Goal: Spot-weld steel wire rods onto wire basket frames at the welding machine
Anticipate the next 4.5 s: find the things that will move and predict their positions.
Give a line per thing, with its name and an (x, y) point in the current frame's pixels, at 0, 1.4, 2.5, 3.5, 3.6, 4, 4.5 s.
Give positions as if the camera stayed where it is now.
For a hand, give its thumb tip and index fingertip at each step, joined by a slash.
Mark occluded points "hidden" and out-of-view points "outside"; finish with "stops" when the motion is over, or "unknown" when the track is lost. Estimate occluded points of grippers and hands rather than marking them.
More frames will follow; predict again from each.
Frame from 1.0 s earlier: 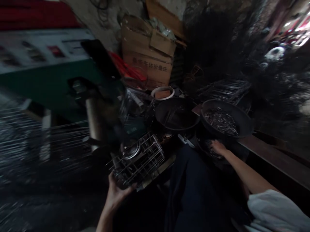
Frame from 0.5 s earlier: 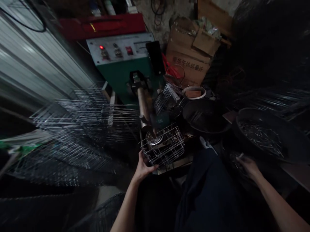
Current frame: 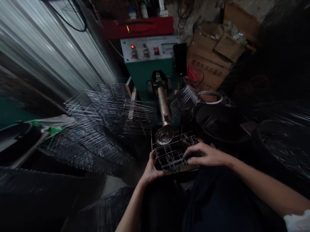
steel wire basket: (176, 153) (168, 146) (175, 160) (176, 154) (176, 154) (174, 151) (171, 148)
short steel wire rods: (186, 158) hidden (197, 154) hidden hidden hidden hidden
left hand: (167, 171)/(157, 150) (162, 160)/(152, 143) (163, 175)/(155, 148) (172, 163)/(163, 145) (172, 163)/(162, 146) (171, 156)/(161, 140) (170, 148)/(158, 134)
right hand: (187, 162)/(184, 160) (173, 145)/(175, 144) (192, 158)/(195, 156) (181, 162)/(174, 158) (181, 163)/(174, 159) (178, 154)/(172, 151) (174, 145)/(177, 143)

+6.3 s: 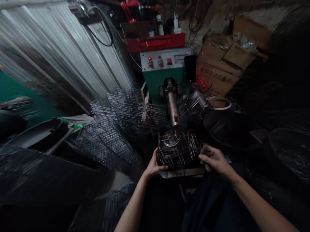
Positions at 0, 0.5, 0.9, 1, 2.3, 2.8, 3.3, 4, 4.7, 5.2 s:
steel wire basket: (178, 151) (183, 161) (183, 154) (184, 155) (180, 146) (178, 140) (177, 140) (181, 169) (184, 158) (185, 155)
short steel wire rods: (201, 157) hidden hidden hidden hidden hidden (240, 146) (187, 171) hidden hidden
left hand: (168, 166)/(161, 146) (180, 169)/(174, 145) (178, 164)/(171, 142) (178, 163)/(172, 142) (177, 146)/(169, 128) (171, 146)/(160, 124) (169, 160)/(159, 142) (182, 173)/(175, 145) (181, 165)/(173, 142) (181, 161)/(173, 139)
right hand: (200, 155)/(201, 156) (186, 168)/(185, 166) (189, 162)/(183, 157) (189, 161)/(183, 157) (182, 143)/(184, 142) (195, 137)/(192, 137) (235, 148)/(240, 141) (189, 170)/(186, 170) (188, 163)/(182, 157) (190, 159)/(182, 154)

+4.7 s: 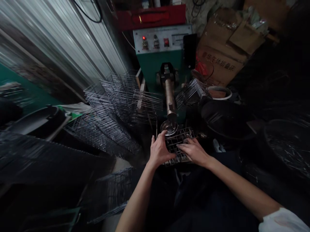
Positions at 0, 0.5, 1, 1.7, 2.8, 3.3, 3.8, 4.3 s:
steel wire basket: (178, 146) (179, 143) (178, 138) (176, 133) (175, 129) (175, 127) (176, 127) (176, 123)
left hand: (174, 153)/(167, 131) (175, 149)/(167, 128) (174, 143)/(166, 124) (172, 134)/(165, 116) (165, 123)/(159, 111) (160, 116)/(160, 117) (156, 131)/(155, 132) unknown
right hand: (182, 151)/(176, 145) (184, 148)/(176, 142) (181, 142)/(175, 137) (178, 132)/(180, 129) (183, 119)/(184, 119) (182, 110)/(184, 113) (191, 110)/(192, 114) (195, 113)/(195, 118)

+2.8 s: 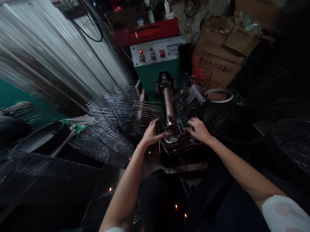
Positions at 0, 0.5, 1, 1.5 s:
steel wire basket: (176, 137) (177, 135) (178, 135) (178, 130)
left hand: (166, 132)/(160, 120) (160, 125)/(161, 126) (157, 142)/(157, 143) unknown
right hand: (184, 126)/(185, 126) (183, 117)/(185, 120) (191, 116)/(193, 119) (196, 119)/(197, 124)

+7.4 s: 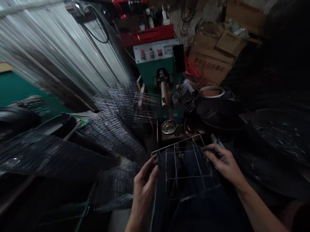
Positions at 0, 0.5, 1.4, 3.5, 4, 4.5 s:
bent wire grid frame: (186, 170) (186, 170) (190, 169) (199, 160) (197, 159) (182, 174)
rectangular wire rim: (186, 168) (188, 160) (191, 168) (196, 158) (195, 157) (182, 172)
left hand: (159, 167)/(155, 157) (161, 167)/(159, 164) (170, 168)/(169, 157) unknown
right hand: (206, 152)/(203, 149) (209, 154)/(208, 142) (208, 157)/(204, 146) (215, 207)/(207, 157) (217, 211)/(206, 158) (211, 205)/(204, 158)

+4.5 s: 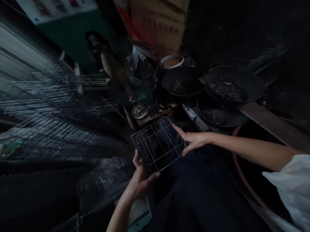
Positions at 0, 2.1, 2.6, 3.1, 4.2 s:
bent wire grid frame: (159, 146) (156, 124) (156, 124) (156, 124) (159, 141)
rectangular wire rim: (159, 144) (156, 124) (156, 124) (156, 124) (159, 140)
U-shaped wire frame: (142, 66) (135, 56) (145, 44) (150, 128) (142, 132)
right hand: (183, 156)/(173, 124) (150, 50)/(147, 49) (151, 56)/(148, 46) (165, 117)/(160, 114) (166, 121)/(160, 117)

